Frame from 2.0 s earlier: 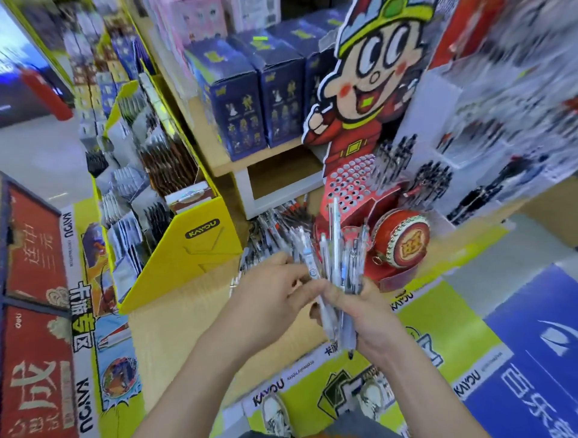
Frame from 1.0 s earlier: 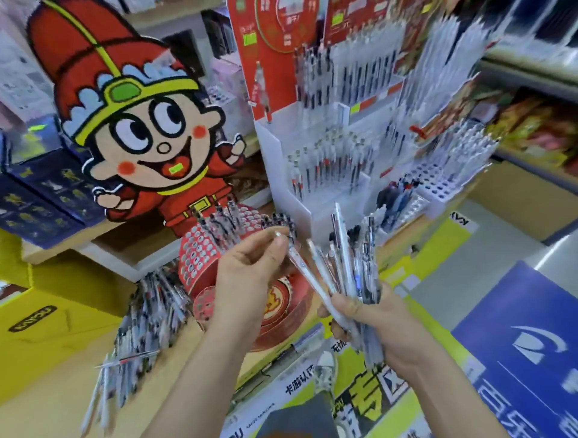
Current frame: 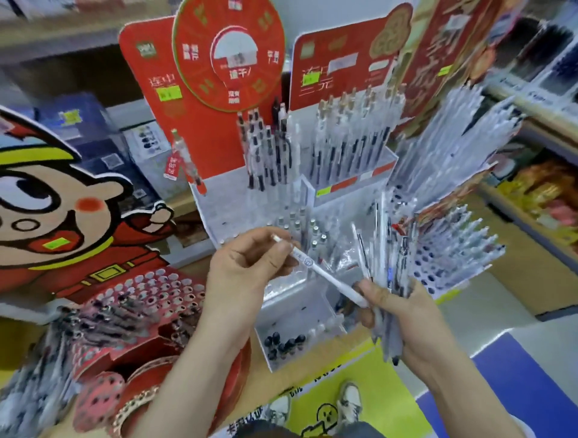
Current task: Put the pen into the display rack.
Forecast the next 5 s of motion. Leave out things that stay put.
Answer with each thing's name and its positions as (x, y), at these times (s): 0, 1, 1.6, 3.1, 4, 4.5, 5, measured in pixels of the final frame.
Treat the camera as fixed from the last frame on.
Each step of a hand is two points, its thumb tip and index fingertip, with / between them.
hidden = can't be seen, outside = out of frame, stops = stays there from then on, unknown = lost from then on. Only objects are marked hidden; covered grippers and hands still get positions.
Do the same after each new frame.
bunch of assorted pens: (388, 275) (299, 304) (363, 284) (571, 226) (547, 223) (538, 229) (542, 230)
white pen with blue label: (321, 272) (224, 324) (216, 272) hidden hidden hidden hidden
white pen with blue label: hidden hidden hidden (538, 226) (515, 228) (516, 232) (474, 224)
left hand: (286, 243)/(291, 238) (153, 298)/(175, 280) (181, 243)/(192, 238) (447, 220)/(451, 214) (441, 225)/(441, 227) (494, 199)/(505, 189) (464, 208)/(466, 200)
right hand: (358, 289)/(358, 294) (283, 353)/(273, 336) (333, 314)/(327, 300) (550, 230)/(532, 230) (532, 229)/(508, 226) (521, 230)/(501, 232) (521, 223)/(517, 228)

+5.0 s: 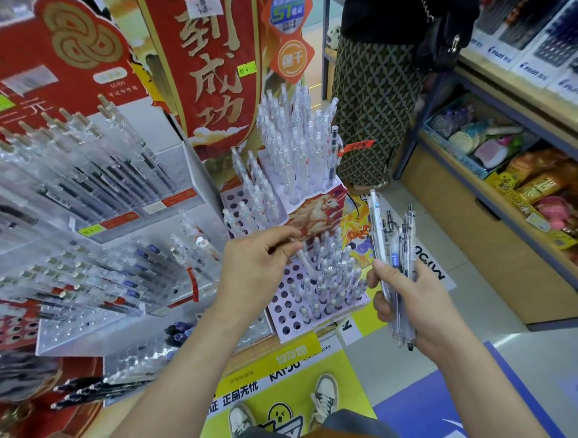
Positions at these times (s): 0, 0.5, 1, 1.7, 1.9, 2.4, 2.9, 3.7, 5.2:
bunch of assorted pens: (397, 271) (389, 275) (390, 280) (397, 287) (392, 291) (377, 304) (369, 298) (395, 306) (351, 289)
white pen with blue label: (305, 262) (306, 275) (308, 289) hidden hidden hidden hidden hidden hidden
white pen with blue label: hidden hidden hidden (373, 250) (370, 254) (342, 271) (314, 271) (286, 267) hidden
white pen with blue label: hidden hidden hidden hidden hidden hidden hidden (363, 299) (317, 299)
left hand: (296, 242)/(299, 232) (310, 255)/(311, 244) (310, 272)/(311, 262) (315, 257)/(321, 252) (317, 256)/(326, 249) (322, 243)/(328, 219) (279, 237)/(280, 225) (273, 258)/(281, 245) (285, 253)/(289, 244)
right hand: (372, 260)/(374, 265) (363, 266)/(359, 276) (358, 275)/(361, 272) (366, 287)/(361, 274) (361, 289)/(355, 276) (337, 319)/(341, 302) (335, 313)/(345, 301) (363, 296)/(359, 286) (317, 286)/(318, 275)

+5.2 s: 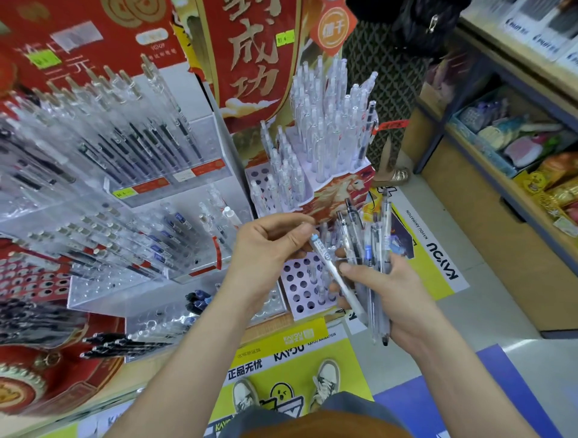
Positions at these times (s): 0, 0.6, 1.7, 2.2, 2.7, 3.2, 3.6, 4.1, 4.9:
bunch of assorted pens: (373, 271) (393, 258) (380, 253) (368, 258) (320, 276) (211, 316) (69, 327) (3, 317) outside
white pen with blue label: (339, 277) (307, 236) hidden hidden hidden hidden hidden hidden hidden
black-tipped pen with gray grip: hidden (365, 254) (351, 255) (340, 262) (288, 280) (162, 329) outside outside outside
black-tipped pen with gray grip: hidden hidden (358, 225) (350, 228) (291, 242) (174, 298) (39, 314) outside outside
left hand: (310, 229)/(314, 221) (270, 207)/(274, 200) (312, 243)/(315, 236) (308, 241)/(308, 249) (257, 248)/(258, 238) (105, 296)/(114, 285) outside outside outside
right hand: (339, 265)/(339, 255) (366, 246)/(364, 244) (349, 250)/(345, 243) (343, 256)/(334, 248) (288, 279)/(282, 269) (168, 328)/(183, 343) (13, 351)/(51, 331) outside outside

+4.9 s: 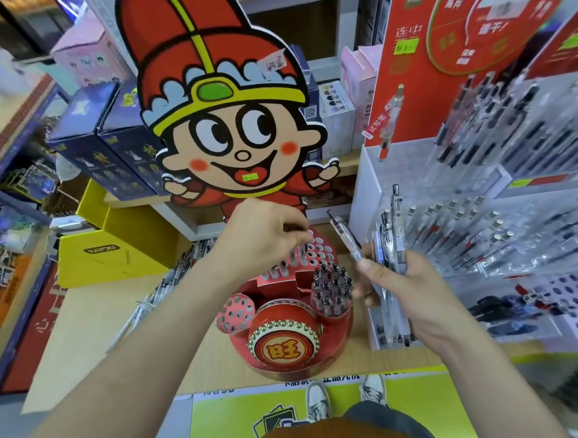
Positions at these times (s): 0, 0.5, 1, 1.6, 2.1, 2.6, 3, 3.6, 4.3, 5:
bunch of assorted pens: (392, 269) (387, 268) (375, 263) (354, 242) (336, 238) (334, 240) (337, 237) (344, 239) (340, 253) (366, 255)
black-tipped pen with gray grip: (356, 253) (351, 256) (338, 254) (302, 226) (231, 211) (252, 233) (259, 239) (264, 242) (268, 250) hidden
clear pen with blue clip: hidden hidden hidden hidden (324, 231) (312, 238) (315, 236) (315, 243) (306, 245) (311, 248)
white pen with blue label: hidden hidden hidden hidden hidden (327, 239) (328, 238) (333, 240) (328, 257) (347, 253)
left hand: (313, 231)/(309, 230) (302, 234)/(308, 231) (313, 232)/(314, 222) (278, 187)/(278, 175) (228, 193)/(223, 178) (262, 213)/(261, 202) (269, 213)/(269, 206) (268, 209)/(274, 212) (272, 220)/(271, 228) (275, 195)/(278, 195)
right hand: (358, 262)/(357, 255) (354, 256)/(353, 257) (344, 255)/(342, 253) (325, 237)/(319, 238) (316, 248)/(297, 229) (306, 235)/(304, 230) (310, 233)/(307, 229) (315, 238)/(309, 232) (310, 245)/(297, 239) (330, 255)/(325, 261)

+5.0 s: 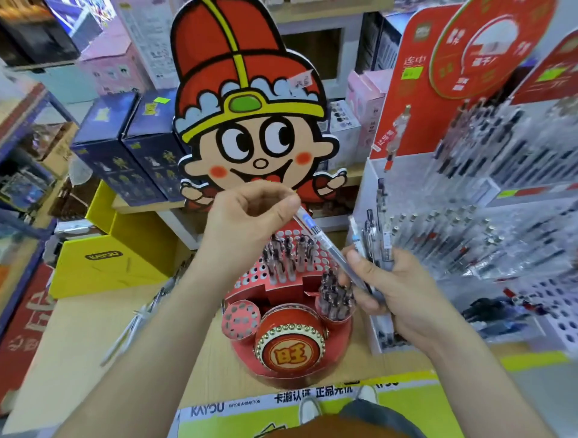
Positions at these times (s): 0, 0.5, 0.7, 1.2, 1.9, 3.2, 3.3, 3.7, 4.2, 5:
bunch of assorted pens: (379, 255) (556, 306) outside outside outside outside outside outside outside outside
clear pen with blue clip: (330, 248) (441, 248) (555, 270) outside (540, 255) hidden hidden hidden hidden hidden
white pen with blue label: (361, 253) (531, 300) outside outside outside outside outside outside (555, 245) hidden
left hand: (298, 198)/(300, 198) (416, 197)/(427, 192) (550, 226)/(538, 220) outside (545, 231)/(539, 227) outside outside (559, 168)/(554, 163) (519, 203)/(541, 195) outside
right hand: (347, 254)/(340, 262) (529, 291)/(492, 279) outside outside outside outside outside outside outside/(568, 282) outside

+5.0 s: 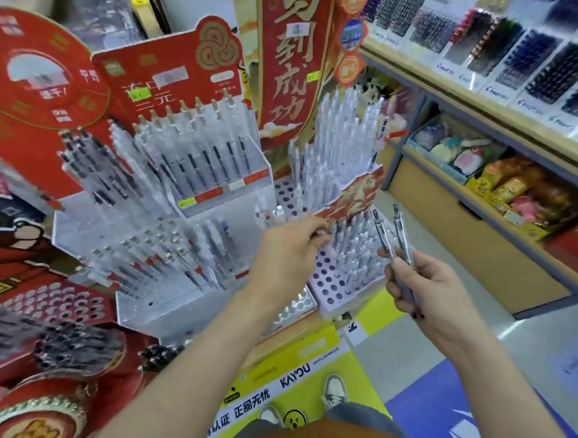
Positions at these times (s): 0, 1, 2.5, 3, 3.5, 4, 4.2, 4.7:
bunch of assorted pens: (399, 260) (413, 232) hidden hidden hidden hidden hidden hidden
black-tipped pen with gray grip: (388, 253) (396, 227) (225, 228) outside outside outside outside outside
black-tipped pen with gray grip: (406, 253) (420, 225) (310, 234) (44, 328) outside outside outside outside
left hand: (326, 234)/(325, 229) (351, 246)/(349, 243) (174, 193)/(187, 186) outside outside outside outside outside
right hand: (391, 263)/(379, 260) (405, 238)/(391, 230) (311, 233)/(293, 253) (12, 329)/(47, 318) outside outside outside outside

